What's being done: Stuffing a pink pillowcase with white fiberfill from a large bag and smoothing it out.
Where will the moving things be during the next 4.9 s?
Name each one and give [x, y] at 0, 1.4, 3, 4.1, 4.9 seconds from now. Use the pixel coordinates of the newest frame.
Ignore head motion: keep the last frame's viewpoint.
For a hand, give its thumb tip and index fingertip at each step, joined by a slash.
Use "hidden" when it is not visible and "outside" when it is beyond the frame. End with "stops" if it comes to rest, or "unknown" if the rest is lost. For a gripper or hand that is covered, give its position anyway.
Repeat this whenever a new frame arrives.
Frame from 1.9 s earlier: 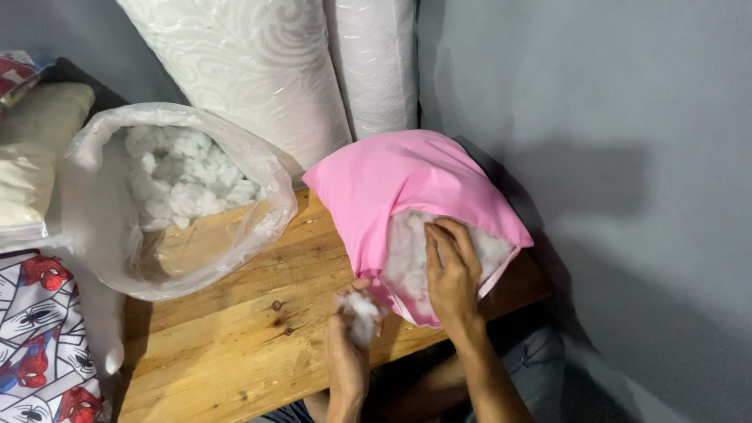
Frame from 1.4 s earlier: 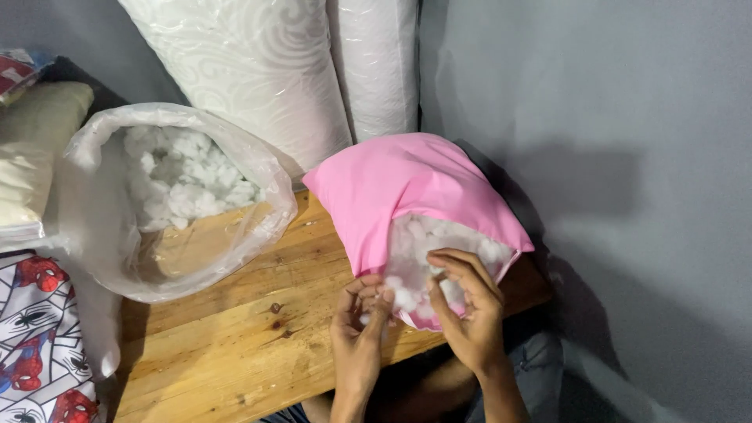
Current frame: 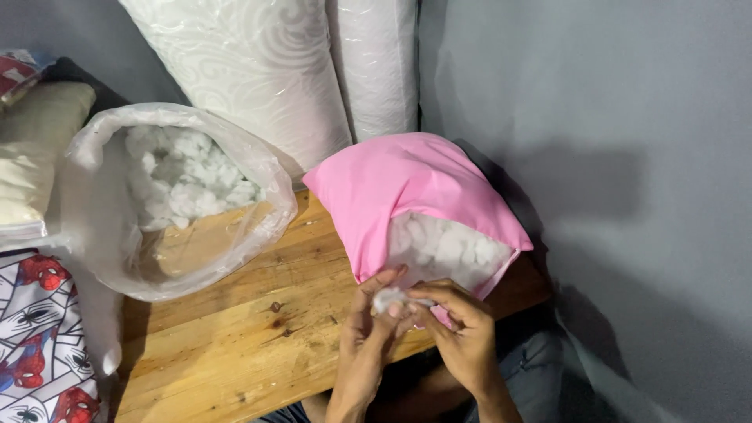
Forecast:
left hand: [398, 307]/[395, 276] [365, 302]/[354, 297] [232, 204]/[201, 192] [223, 171]/[158, 179] [197, 190]/[175, 182]
right hand: [412, 306]/[407, 295] [410, 252]/[404, 239] [320, 326]/[320, 325] unknown

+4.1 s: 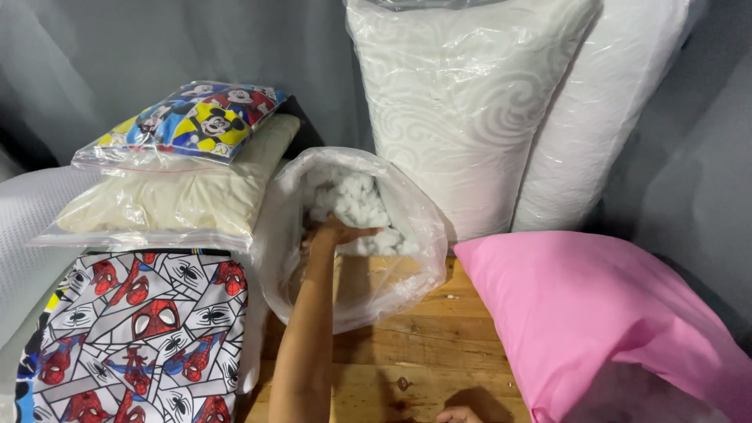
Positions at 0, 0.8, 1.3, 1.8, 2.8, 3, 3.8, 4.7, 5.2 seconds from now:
large clump of white fiberfill: hidden hidden [368, 239] [365, 223] [419, 397] [416, 400] [397, 396] [394, 393] [404, 394]
left hand: [390, 226]/[325, 213] [345, 225]/[330, 213] [411, 245]/[367, 218] [369, 231]/[357, 209] outside/[420, 364] outside/[443, 398] outside/[431, 397] outside/[439, 409] outside/[429, 415]

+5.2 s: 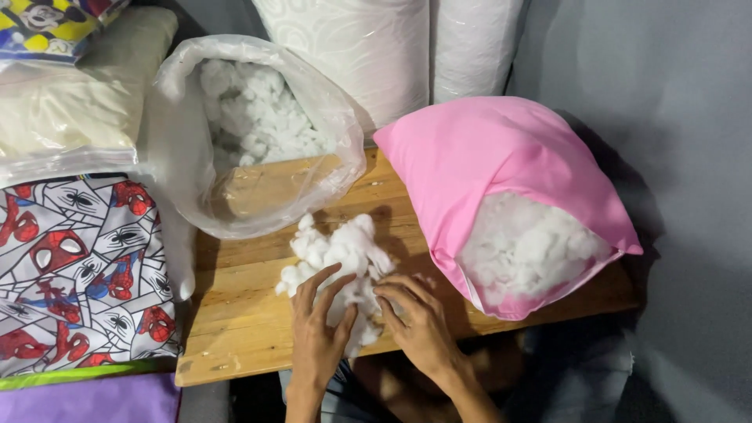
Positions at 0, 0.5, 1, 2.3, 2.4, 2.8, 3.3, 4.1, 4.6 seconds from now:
large clump of white fiberfill: [338, 270] [330, 278] [325, 281] [378, 288] stops
left hand: [356, 303]/[354, 278] [356, 311]/[360, 291] [375, 327]/[352, 278] [512, 291]/[506, 258] [497, 290]/[504, 259] [504, 281]/[507, 251] [503, 263]/[505, 257] [521, 280]/[532, 268] [394, 292]/[398, 286]
right hand: [379, 298]/[374, 290] [356, 256]/[348, 238] [468, 256]/[487, 235] [583, 285]/[572, 255] [582, 278]/[580, 254] [533, 273]/[537, 268] [503, 268]/[495, 254] [526, 276]/[538, 250] [500, 259]/[522, 221]

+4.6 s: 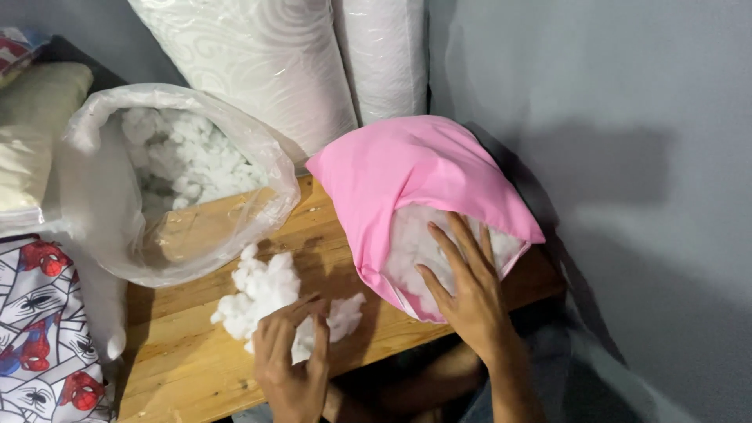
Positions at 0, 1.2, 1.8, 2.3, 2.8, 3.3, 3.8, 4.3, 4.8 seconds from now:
pink pillowcase: [423, 209] [423, 209] [423, 209] [423, 209] [423, 209] [423, 209] [427, 209] [415, 129] [389, 134]
large clump of white fiberfill: [266, 300] [244, 305] [246, 321] stops
left hand: [318, 312]/[321, 306] [293, 340]/[288, 309] [359, 356]/[356, 333] [339, 335]/[335, 341] [341, 333]/[342, 315] [369, 331]/[360, 306] [383, 257]/[363, 229] [315, 125]/[315, 125] [282, 81]/[273, 78]
right hand: [419, 266]/[431, 228] [358, 316]/[353, 307] [440, 224]/[437, 217] [350, 340]/[346, 304] [367, 313]/[361, 307] [436, 223]/[422, 211] [514, 250]/[559, 238] [513, 112]/[505, 117] [490, 91]/[508, 84]

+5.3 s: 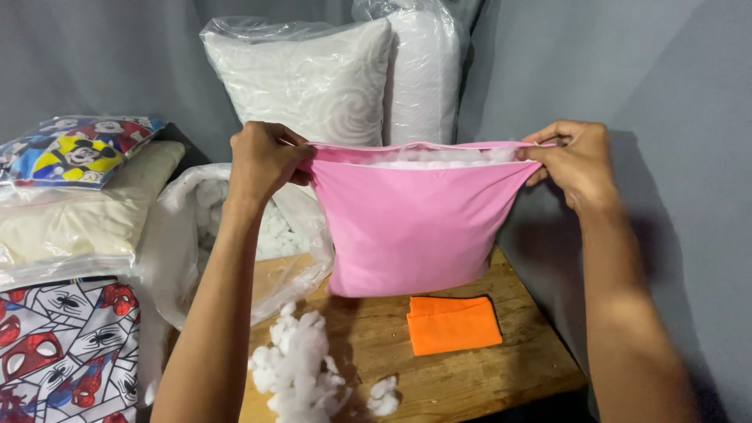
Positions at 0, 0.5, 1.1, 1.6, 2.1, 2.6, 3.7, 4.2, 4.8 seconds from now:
pink pillowcase: [414, 216] [406, 228] [402, 234] [400, 222] [403, 244] [418, 234] [439, 247] [439, 256] [457, 274]
large clump of white fiberfill: [298, 368] [298, 368] [298, 368] [298, 368] [298, 368] [298, 368] [293, 362] [235, 270] [233, 254]
left hand: [306, 151]/[310, 158] [432, 167]/[420, 171] [395, 221]/[402, 214] [440, 172]/[445, 171] [426, 258]/[434, 248] [404, 262]/[388, 264] [314, 364]/[317, 322] [253, 258]/[234, 233] [278, 246]/[250, 228]
right hand: [515, 153]/[523, 144] [489, 165]/[494, 156] [476, 163]/[474, 150] [443, 216]/[453, 173] [459, 267]/[464, 245] [457, 264]/[470, 252] [471, 287]/[493, 275] [474, 307]/[492, 298] [474, 324]/[504, 312]

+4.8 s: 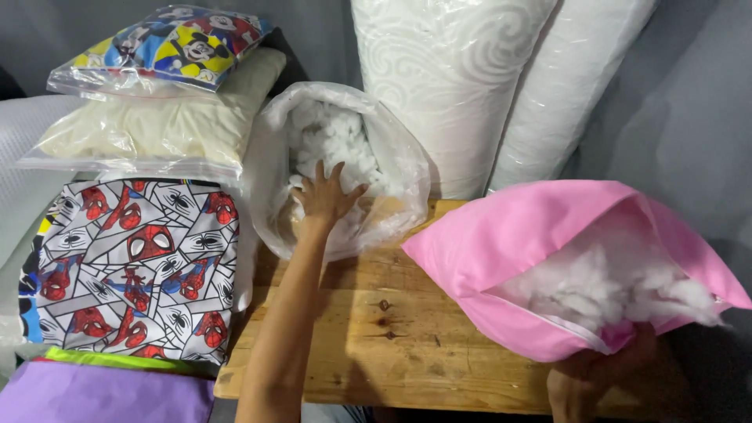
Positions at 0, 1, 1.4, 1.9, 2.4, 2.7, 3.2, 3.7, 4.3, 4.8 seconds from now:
pink pillowcase: [578, 264] [542, 293] [524, 290] [549, 300] [541, 267] [462, 316] [455, 308] [443, 305] [447, 333] [454, 315]
left hand: [366, 186]/[339, 162] [385, 203]/[355, 180] [419, 304]/[398, 288] [427, 279]/[423, 262] [353, 202]/[357, 187] [312, 247]/[310, 230] [544, 301]/[558, 306] [500, 299]/[501, 296] [411, 359]/[438, 317] [493, 348]/[475, 269]
right hand: [588, 325]/[636, 323] [580, 348]/[599, 338] [539, 375]/[586, 386] [646, 355]/[718, 336] outside [614, 297]/[631, 295] [609, 291]/[619, 275] [612, 299]/[608, 276] [609, 333]/[613, 313] [623, 304]/[641, 292]

